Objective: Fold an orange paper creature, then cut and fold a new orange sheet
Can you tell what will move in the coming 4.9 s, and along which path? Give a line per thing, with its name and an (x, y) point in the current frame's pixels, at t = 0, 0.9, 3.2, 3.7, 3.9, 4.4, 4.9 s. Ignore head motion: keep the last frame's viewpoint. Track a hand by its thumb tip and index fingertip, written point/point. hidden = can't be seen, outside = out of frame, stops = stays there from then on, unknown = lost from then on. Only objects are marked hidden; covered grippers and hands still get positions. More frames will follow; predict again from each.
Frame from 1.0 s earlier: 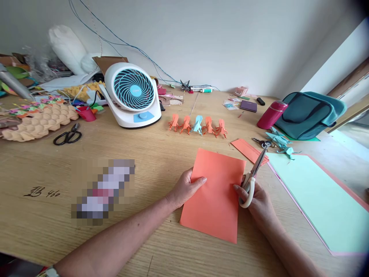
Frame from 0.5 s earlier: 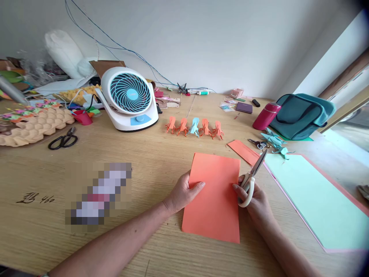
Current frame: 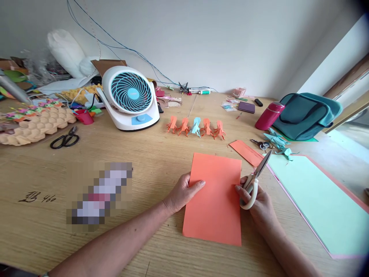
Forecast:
white-handled scissors: (254, 180) (255, 179) (254, 178) (253, 178) (255, 177) (262, 178) (263, 177)
left hand: (207, 182)/(204, 186) (206, 179)/(192, 189) unknown
right hand: (237, 186)/(240, 184) (239, 185)/(241, 182) (237, 184)/(244, 188) (237, 184)/(242, 188) (237, 184)/(244, 187) (244, 183)/(251, 190) (245, 182)/(247, 182)

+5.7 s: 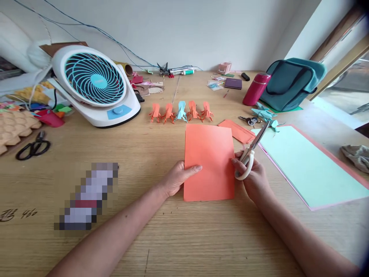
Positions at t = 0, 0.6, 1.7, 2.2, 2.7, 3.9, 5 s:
orange paper sheet: (209, 162) (200, 158) (200, 157) (179, 144) (177, 144) (177, 148) (177, 151)
white-handled scissors: (250, 152) (238, 156) (237, 159) (223, 191) (219, 193) (216, 192) (219, 193)
left hand: (204, 167)/(206, 163) (195, 157)/(195, 155) (197, 159)/(203, 162) (174, 147)/(186, 146) (173, 146)/(185, 146) (189, 155)/(193, 157) (192, 158)/(191, 165)
right hand: (233, 160)/(236, 158) (224, 167)/(226, 165) (225, 167)/(224, 166) (227, 183)/(209, 207) (222, 182)/(205, 209) (218, 181)/(201, 205) (223, 182)/(209, 204)

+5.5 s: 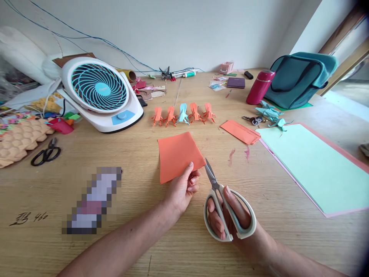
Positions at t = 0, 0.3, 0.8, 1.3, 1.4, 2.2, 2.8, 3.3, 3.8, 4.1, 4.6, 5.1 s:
orange paper sheet: (179, 155) (179, 157) (179, 157) (182, 158) (183, 159) (184, 160) (187, 163) (188, 164) (188, 164) stops
white-handled scissors: (221, 199) (221, 198) (224, 199) (223, 199) (224, 198) (225, 199) (227, 198) (226, 196) (226, 196) (228, 195) stops
left hand: (194, 162)/(193, 168) (195, 164)/(194, 170) (196, 164)/(193, 171) (198, 167)/(196, 173) (199, 168)/(197, 175) (201, 169)/(198, 176) (205, 173)/(202, 183) (207, 175)/(206, 190) (207, 176)/(205, 188) (208, 177)/(206, 193) stops
right hand: (224, 187)/(209, 210) (226, 186)/(210, 208) (225, 187)/(216, 212) (227, 187)/(211, 211) (229, 185)/(213, 209) (234, 184)/(217, 209) (235, 183)/(219, 206) (233, 183)/(217, 204) (230, 185)/(218, 203) (229, 182)/(220, 200) stops

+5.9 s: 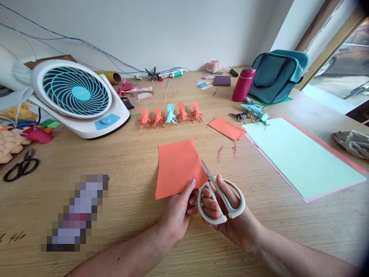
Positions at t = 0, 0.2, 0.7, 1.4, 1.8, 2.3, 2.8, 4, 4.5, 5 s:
orange paper sheet: (179, 167) (179, 168) (179, 168) (178, 169) (179, 169) (169, 160) (176, 179) (208, 179) (196, 168) (184, 161)
white-handled scissors: (216, 189) (215, 189) (215, 189) (215, 188) (215, 189) (216, 194) (225, 171) (249, 153) (240, 158) (223, 168)
left hand: (197, 179)/(193, 193) (197, 180)/(194, 193) (197, 180)/(193, 192) (200, 181)/(194, 192) (199, 182)/(194, 192) (183, 165)/(180, 174) (186, 181)/(190, 201) (192, 167)/(195, 165) (183, 161)/(184, 152) (174, 156)/(173, 147)
right hand: (218, 175)/(209, 197) (220, 174)/(208, 196) (219, 175)/(208, 196) (217, 176)/(209, 196) (217, 177)/(210, 196) (220, 181)/(207, 205) (212, 179)/(212, 167) (230, 160)/(231, 155) (223, 165)/(227, 163) (207, 181)/(214, 180)

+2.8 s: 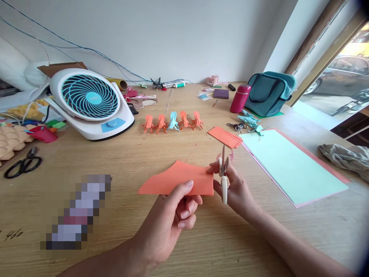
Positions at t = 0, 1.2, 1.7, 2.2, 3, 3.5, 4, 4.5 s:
orange paper sheet: (180, 178) (208, 181) (198, 171) (187, 164) (189, 170) (188, 171) (194, 163) (180, 160)
white-handled scissors: (224, 174) (245, 158) (237, 163) (221, 172) (227, 166) (222, 170) (227, 166) (227, 169)
left hand: (191, 179)/(194, 197) (194, 169)/(196, 168) (187, 164)/(187, 156) (178, 158)/(177, 150) unknown
right hand: (212, 181)/(212, 170) (229, 164)/(229, 160) (223, 168)/(225, 167) (207, 184)/(214, 183) (213, 173)/(217, 178) (211, 180)/(211, 178) (214, 174)/(214, 172) (221, 169)/(210, 175)

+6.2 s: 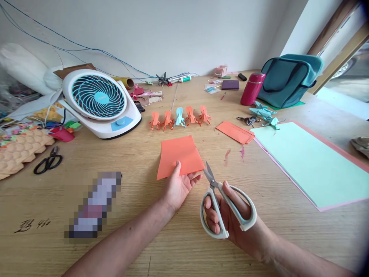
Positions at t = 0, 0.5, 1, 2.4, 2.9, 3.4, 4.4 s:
orange paper sheet: (179, 156) (180, 158) (180, 158) (185, 162) (185, 162) (186, 164) (188, 165)
left hand: (179, 160)/(190, 156) (182, 163)/(191, 159) (183, 163)/(193, 160) (188, 168)/(200, 166) (189, 168)/(200, 165) (190, 171)/(206, 171) (193, 172)/(209, 175)
right hand: (226, 181)/(210, 206) (227, 184)/(214, 208) (224, 184)/(213, 205) (228, 181)/(218, 203) (227, 182)/(218, 203) (226, 182)/(219, 201) (225, 180)/(218, 198)

